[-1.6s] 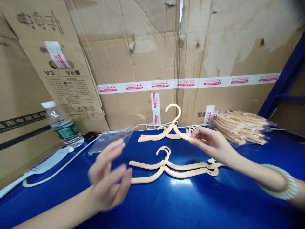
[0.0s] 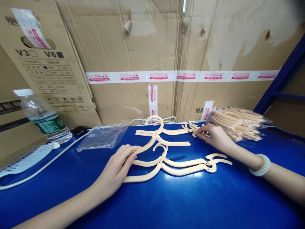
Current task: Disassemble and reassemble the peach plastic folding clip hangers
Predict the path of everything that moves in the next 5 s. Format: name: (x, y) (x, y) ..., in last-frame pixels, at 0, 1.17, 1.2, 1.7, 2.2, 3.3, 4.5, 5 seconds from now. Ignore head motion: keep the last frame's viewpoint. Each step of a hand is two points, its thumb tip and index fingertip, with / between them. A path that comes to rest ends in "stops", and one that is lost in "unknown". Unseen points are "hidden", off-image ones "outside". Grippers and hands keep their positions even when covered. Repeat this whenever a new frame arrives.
peach plastic hanger: (156, 137) (155, 137) (155, 137) (157, 142) (157, 143) (158, 172) (163, 153) (164, 153)
peach plastic hanger: (160, 165) (160, 165) (160, 165) (160, 165) (160, 165) (160, 165) (163, 149) (163, 149)
peach plastic hanger: (162, 159) (162, 159) (162, 159) (162, 159) (162, 159) (162, 159) (163, 145) (163, 145)
peach plastic hanger clip: (198, 132) (201, 128) (204, 128) (198, 134) hidden (211, 162) (204, 149) hidden
left hand: (136, 153)/(144, 149) (135, 152)/(143, 148) (135, 152)/(143, 148) (136, 154)/(144, 150) (135, 155)/(144, 151) (129, 174)/(132, 180) (133, 167)/(144, 160) (134, 162)/(145, 153)
right hand: (198, 134)/(197, 134) (195, 138)/(198, 136) (195, 138)/(199, 136) (193, 140)/(194, 143) unknown

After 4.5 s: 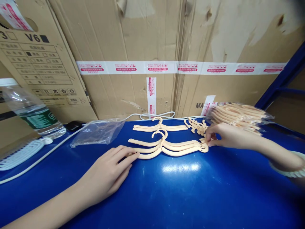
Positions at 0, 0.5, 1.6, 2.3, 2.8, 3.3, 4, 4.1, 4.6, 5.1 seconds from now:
peach plastic hanger: (160, 125) (160, 125) (160, 125) (160, 125) (160, 125) (160, 125) (157, 125) (157, 124) (160, 119) (153, 146)
peach plastic hanger clip: (204, 146) hidden hidden (209, 153) stops
left hand: (129, 164)/(141, 157) (131, 158)/(143, 149) (129, 159)/(139, 150) (130, 160)/(134, 163) (129, 158)/(132, 161) (129, 163)/(137, 162) (128, 165)/(139, 166) (128, 166)/(139, 167) (124, 156)/(130, 141) (131, 159)/(140, 155)
right hand: (207, 142)/(209, 144) (189, 152)/(184, 143) (188, 149)/(186, 145) (210, 119)/(219, 129) (209, 120)/(217, 130) (202, 125)/(202, 129) (181, 129)/(180, 131) (181, 128)/(181, 130) (189, 137)/(194, 139) (201, 124)/(201, 126)

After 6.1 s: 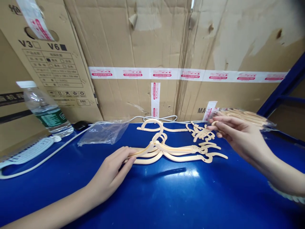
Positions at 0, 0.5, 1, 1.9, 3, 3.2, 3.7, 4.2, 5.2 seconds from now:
peach plastic hanger: (155, 144) (155, 145) (156, 145) (160, 150) (161, 152) (160, 156) (163, 158) (165, 157) (164, 155)
peach plastic hanger clip: (210, 124) (202, 127) (204, 133) (202, 140) (212, 147) (212, 157) (209, 156) (207, 152) hidden
left hand: (134, 158)/(144, 151) (134, 158)/(144, 151) (134, 158)/(144, 154) (134, 160)/(142, 157) (135, 164)/(140, 164) (136, 167)/(142, 168) (135, 165)/(139, 169) (135, 164)/(141, 166) (136, 169)/(142, 173)
right hand: (215, 123)/(213, 121) (205, 135)/(206, 123) (199, 145)/(199, 143) (196, 152)/(200, 152) (212, 141)/(211, 144) (212, 154)/(212, 156) (208, 154)/(209, 154) (209, 146)/(208, 147) (189, 158)/(186, 161)

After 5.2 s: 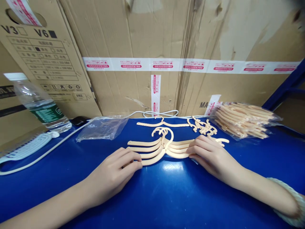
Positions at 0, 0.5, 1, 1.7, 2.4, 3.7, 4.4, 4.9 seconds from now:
left hand: (136, 165)/(142, 169) (137, 162)/(143, 164) (136, 162)/(142, 161) (135, 160)/(141, 161) (134, 161)/(142, 161) (134, 162)/(142, 162) stops
right hand: (191, 154)/(187, 157) (190, 154)/(188, 156) (193, 152)/(187, 154) (213, 127)/(211, 128) (214, 125)/(213, 126) (215, 122)/(218, 128) (214, 126)/(212, 132) (206, 123)/(203, 127)

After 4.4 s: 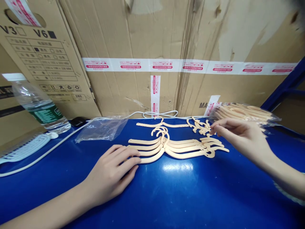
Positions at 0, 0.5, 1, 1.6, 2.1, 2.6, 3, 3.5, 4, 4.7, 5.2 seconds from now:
peach plastic hanger: (163, 123) (163, 123) (162, 124) (169, 117) (160, 130) (158, 142) stops
peach plastic hanger clip: hidden hidden hidden hidden hidden hidden hidden (197, 130) (204, 126) (195, 131) (213, 132)
left hand: (135, 163)/(143, 163) (135, 164)/(144, 164) (135, 165)/(142, 166) (134, 165)/(143, 165) (133, 156)/(139, 138) (134, 157)/(147, 152) (135, 158)/(146, 153) (134, 158)/(146, 153) stops
right hand: (214, 127)/(212, 133) (206, 124)/(203, 127) (183, 125)/(179, 124) (194, 123)/(193, 126) (197, 146)/(193, 147) (203, 126)/(200, 126) (195, 131)/(190, 133) (199, 130)/(192, 133) (204, 125)/(198, 125) (200, 132)/(196, 133) (199, 137)/(200, 135)

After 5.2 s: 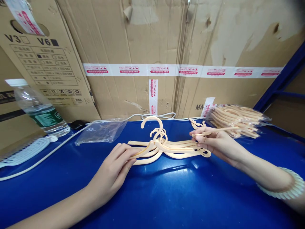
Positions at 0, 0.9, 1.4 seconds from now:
peach plastic hanger clip: (207, 132) (199, 138) (199, 138)
right hand: (194, 137)/(195, 135) (194, 148)/(196, 148) (191, 154)/(198, 149)

